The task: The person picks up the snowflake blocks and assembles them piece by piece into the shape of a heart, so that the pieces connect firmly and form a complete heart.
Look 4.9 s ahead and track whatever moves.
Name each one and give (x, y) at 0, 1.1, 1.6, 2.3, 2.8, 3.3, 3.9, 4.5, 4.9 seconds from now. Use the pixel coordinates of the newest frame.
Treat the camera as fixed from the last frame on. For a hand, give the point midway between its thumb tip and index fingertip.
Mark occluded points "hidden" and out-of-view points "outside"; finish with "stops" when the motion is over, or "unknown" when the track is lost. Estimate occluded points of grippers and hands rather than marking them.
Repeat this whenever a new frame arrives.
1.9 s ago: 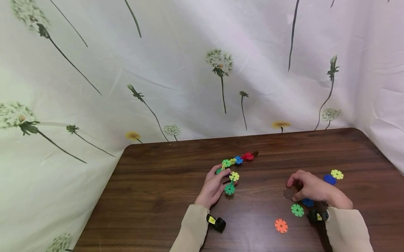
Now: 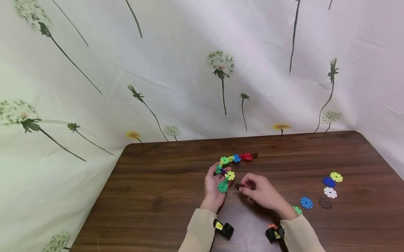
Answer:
brown snowflake block: (240, 186) (232, 192) stops
right hand: (232, 188) (225, 195) (224, 196) (221, 194) (221, 192) (239, 184) (271, 192) (264, 226) (263, 228)

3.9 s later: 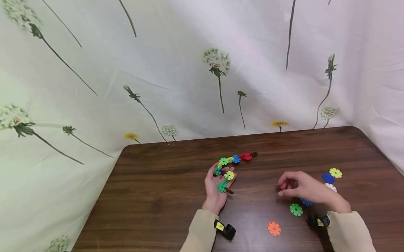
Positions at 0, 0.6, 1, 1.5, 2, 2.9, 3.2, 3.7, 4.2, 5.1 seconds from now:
orange snowflake block: (274, 228) (274, 228) (272, 228) (271, 221) (261, 203) (240, 195) (239, 195) (238, 194) (236, 195) (233, 195)
right hand: (271, 191) (264, 225) (264, 227) (264, 222) (251, 202) (232, 194) (232, 194) (230, 194) (229, 193) (227, 193)

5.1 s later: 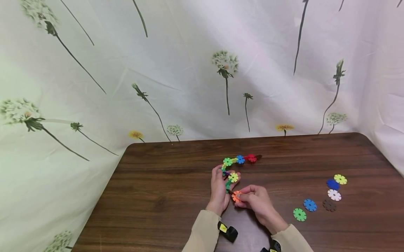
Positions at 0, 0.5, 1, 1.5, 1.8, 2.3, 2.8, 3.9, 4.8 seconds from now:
light green snowflake block: (299, 215) (299, 215) (299, 215) (299, 215) (299, 215) (299, 215) (299, 215) (300, 214) (300, 203)
right hand: (230, 194) (230, 193) (232, 191) (247, 182) (261, 178) (288, 194) (292, 210) (291, 217) (288, 205)

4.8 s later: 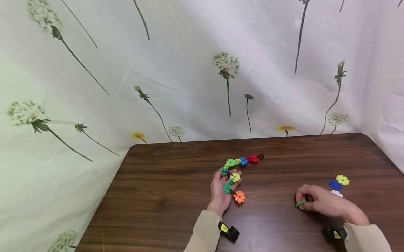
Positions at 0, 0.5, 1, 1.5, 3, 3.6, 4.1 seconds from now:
light green snowflake block: (301, 204) (296, 195) (264, 191) (253, 193) (248, 196) stops
left hand: (216, 168) (215, 168) (216, 168) (219, 170) (227, 200) stops
right hand: (290, 205) (284, 197) (254, 192) (243, 195) (241, 197) stops

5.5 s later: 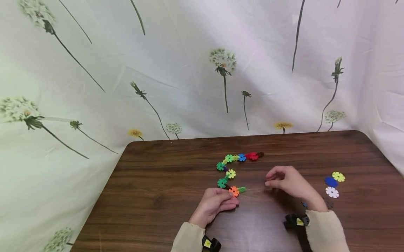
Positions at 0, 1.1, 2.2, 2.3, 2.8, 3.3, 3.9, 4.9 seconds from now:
light blue snowflake block: (305, 204) (305, 204) (309, 202) (310, 203) (306, 200) (293, 184) (261, 181) (250, 185)
right hand: (258, 181) (299, 203) (302, 202) (302, 202) (299, 200) (285, 182) (254, 180) (243, 183)

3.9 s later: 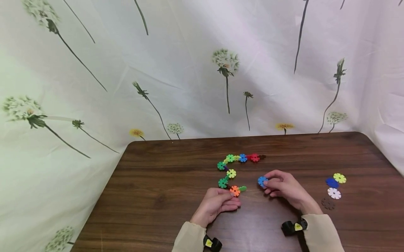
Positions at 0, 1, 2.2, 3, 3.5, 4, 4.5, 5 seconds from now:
light blue snowflake block: (263, 182) (251, 186) (248, 188) stops
right hand: (256, 180) (244, 183) (240, 186) (242, 183) (254, 179) (297, 167) (338, 172) (335, 176)

